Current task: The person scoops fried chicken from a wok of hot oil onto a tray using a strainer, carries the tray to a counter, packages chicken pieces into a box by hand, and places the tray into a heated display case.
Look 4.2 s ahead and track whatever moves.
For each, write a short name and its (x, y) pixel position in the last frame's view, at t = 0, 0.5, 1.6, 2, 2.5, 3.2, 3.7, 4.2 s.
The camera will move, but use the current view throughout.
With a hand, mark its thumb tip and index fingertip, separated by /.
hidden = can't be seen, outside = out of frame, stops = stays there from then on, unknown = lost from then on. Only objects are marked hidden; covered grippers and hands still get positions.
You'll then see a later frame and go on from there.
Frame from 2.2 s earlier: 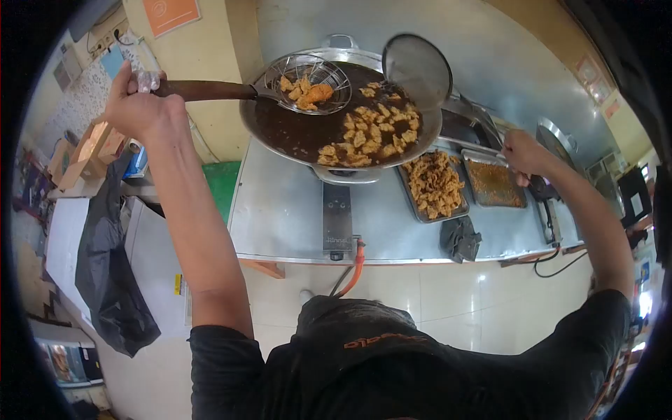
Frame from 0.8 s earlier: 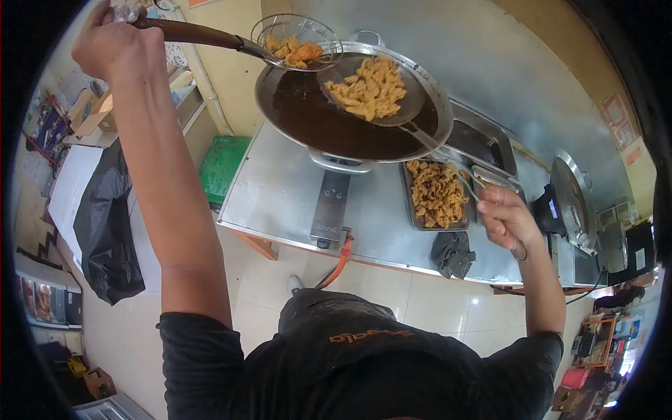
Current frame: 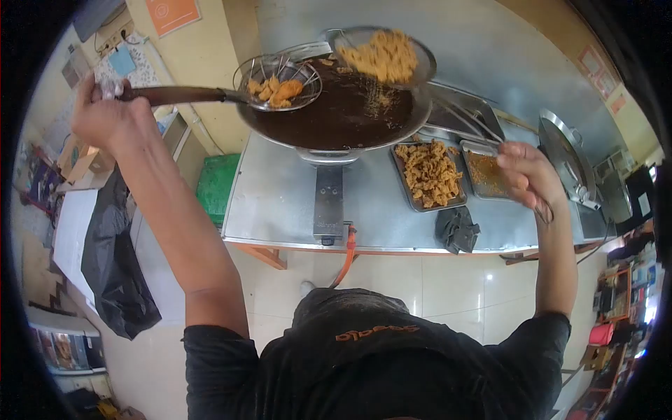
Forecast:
wire skimmer with wooden handle: (233, 97) (234, 107) (239, 105) (240, 106) (243, 101) (274, 77) (295, 65) (311, 42)
fine mesh metal strainer: (388, 61) (381, 56) (468, 153) (462, 154) (461, 141) (402, 72) (370, 84) (352, 96)
left hand: (91, 78)/(94, 72) (98, 89)/(99, 103) (106, 95)/(110, 91) (107, 90)/(111, 88) (105, 81)/(112, 74) (153, 17)/(159, 20) (261, 7)/(265, 14) (340, 23)/(324, 40)
right hand: (501, 159)/(512, 157) (484, 158)/(500, 156) (496, 249)/(499, 255) (467, 254)/(467, 251) (459, 263)/(460, 259) (469, 172)/(480, 183) (437, 168)/(448, 165) (435, 149)/(449, 154)

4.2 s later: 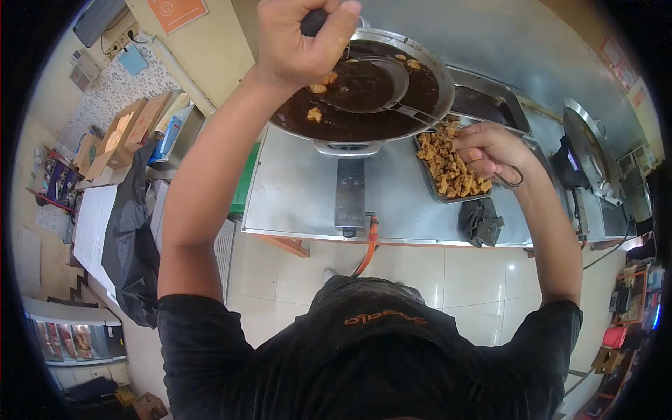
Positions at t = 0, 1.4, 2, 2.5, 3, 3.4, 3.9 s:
wire skimmer with wooden handle: (317, 31) (262, 103) (253, 109) (241, 118) (244, 120) (246, 117) (244, 114)
fine mesh metal strainer: (370, 86) (374, 55) (416, 45) (398, 83) (348, 97) (330, 95) (322, 98)
left hand: (348, 8)/(331, 28) (167, 77)/(176, 72) (161, 73)/(169, 70) (153, 84)/(160, 87) (157, 100)/(168, 108) (157, 100)/(165, 103) (159, 109)/(171, 115)
right hand: (459, 143)/(475, 149) (469, 129)/(484, 126) (512, 116)/(517, 120) (498, 152)/(511, 149) (460, 181)/(482, 177) (462, 184)/(482, 174) (451, 168)/(466, 165)

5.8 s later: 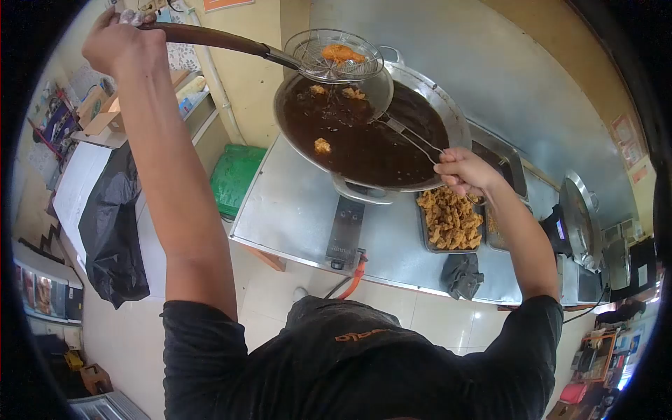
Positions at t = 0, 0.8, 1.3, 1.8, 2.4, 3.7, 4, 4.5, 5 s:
wire skimmer with wooden handle: (273, 55) (275, 66) (271, 76) (276, 78) (289, 108) (300, 150) stops
fine mesh metal strainer: (359, 97) (352, 133) (382, 141) (367, 134) (457, 90) (451, 87) (459, 118) (503, 194) (482, 195)
left hand: (107, 20)/(114, 10) (135, 9)/outside outside/(146, 2) (137, 20)/(142, 6) (146, 51)/(149, 64) (200, 203)/(202, 190) (210, 264)/(207, 253) (243, 341)/(233, 330) (240, 306)/(235, 293)
right hand: (437, 168)/(452, 163) (457, 238)/(474, 233) (494, 239)/(511, 233) (476, 246)/(493, 245) (541, 239)/(553, 247) (491, 244)/(507, 249) (518, 268)/(530, 273) (525, 319)/(527, 322) (473, 317)/(474, 313)

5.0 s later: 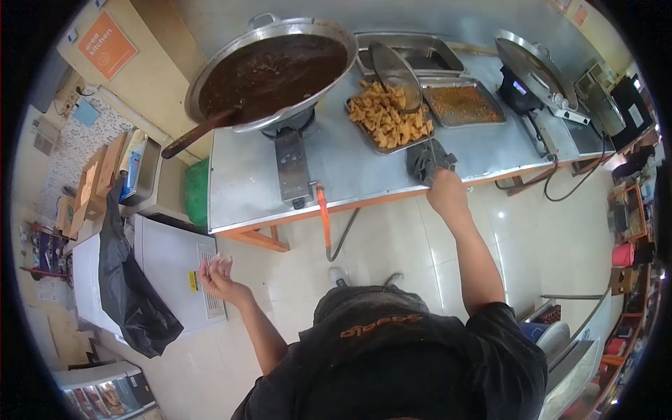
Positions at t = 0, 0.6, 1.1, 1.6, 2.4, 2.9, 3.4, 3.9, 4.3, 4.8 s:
fine mesh metal strainer: (399, 80) (407, 84) (409, 93) (416, 48) (423, 58) stops
steel tray of fried chicken: (390, 117) (390, 117) (390, 117) (389, 118) (370, 133) stops
left hand: (210, 266)/(205, 259) (289, 227)/(285, 219) (404, 130)/(399, 128) (379, 155)/(381, 160) (341, 176)/(340, 179) (336, 205)/(330, 209) (335, 204)/(328, 208) (344, 170)/(337, 174) (344, 147)/(335, 145) (355, 132)/(348, 135)
right hand: (438, 187)/(438, 182) (457, 196)/(456, 197) (503, 170)/(509, 176) (463, 91)/(460, 90) (430, 100)/(430, 97) (421, 109)/(421, 109) (420, 106)/(421, 108) (393, 95)/(389, 89) (410, 87)/(410, 88) (384, 102)/(382, 97)

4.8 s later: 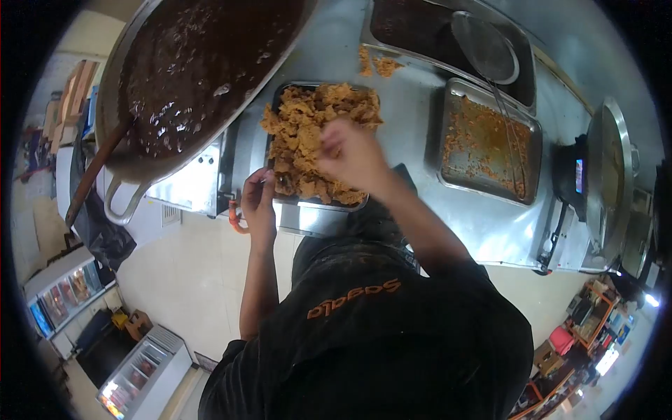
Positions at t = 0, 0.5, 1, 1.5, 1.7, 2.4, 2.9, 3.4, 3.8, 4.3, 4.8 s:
steel tray of fried chicken: (320, 145) (320, 145) (320, 145) (320, 145) (320, 145) (320, 145) (320, 145) (325, 142) (326, 147) (349, 178) (437, 261)
fried chicken piece: (385, 67) (385, 66) (315, 132) hidden hidden hidden hidden hidden hidden hidden hidden
fried chicken piece: (365, 67) (365, 67) (365, 67) (363, 66) (338, 80) hidden hidden hidden hidden hidden hidden
fried chicken piece: (363, 52) (363, 52) (363, 52) (363, 52) (363, 52) (367, 54) (359, 107) hidden hidden hidden hidden
left hand: (269, 178)/(265, 171) (270, 172)/(263, 169) (262, 178)/(256, 171) (263, 182)/(257, 176) (257, 190)/(250, 184) (249, 187)/(240, 180) (257, 192)/(250, 188) (268, 189)/(268, 177) (267, 192)/(268, 178) (275, 220)/(278, 205) (355, 282)/(370, 271)
right hand: (323, 154)/(328, 137) (393, 64)/(402, 65) (334, 127)/(337, 113) (363, 74)/(374, 73) (336, 91)/(343, 80) (359, 58)/(372, 64) (351, 113)/(359, 113) (368, 199)/(367, 193) (361, 215)/(363, 199) (380, 268)/(388, 255) (419, 340)/(433, 336)

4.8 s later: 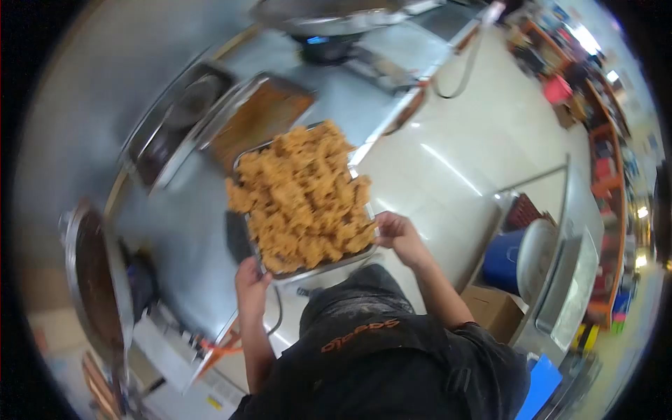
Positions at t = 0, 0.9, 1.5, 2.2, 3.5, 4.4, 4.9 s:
steel tray of fried chicken: (302, 199) (499, 143) (503, 144) (517, 120) (530, 107) (535, 110) (564, 34)
clear plastic bag: hidden hidden hidden hidden (566, 39) (552, 44) (572, 17)
left hand: (271, 276)/(264, 259) (480, 142)/(482, 131) (467, 154)/(468, 142) (472, 88)/(478, 84) (469, 78)/(479, 76) (553, 50)/(542, 43) (568, 9)/(566, 8)
right hand: (377, 244)/(374, 225) (535, 185)/(537, 176) (527, 202)/(531, 190) (529, 173)/(535, 168) (520, 163)/(532, 159) (528, 162)/(538, 161) (600, 72)/(599, 65)

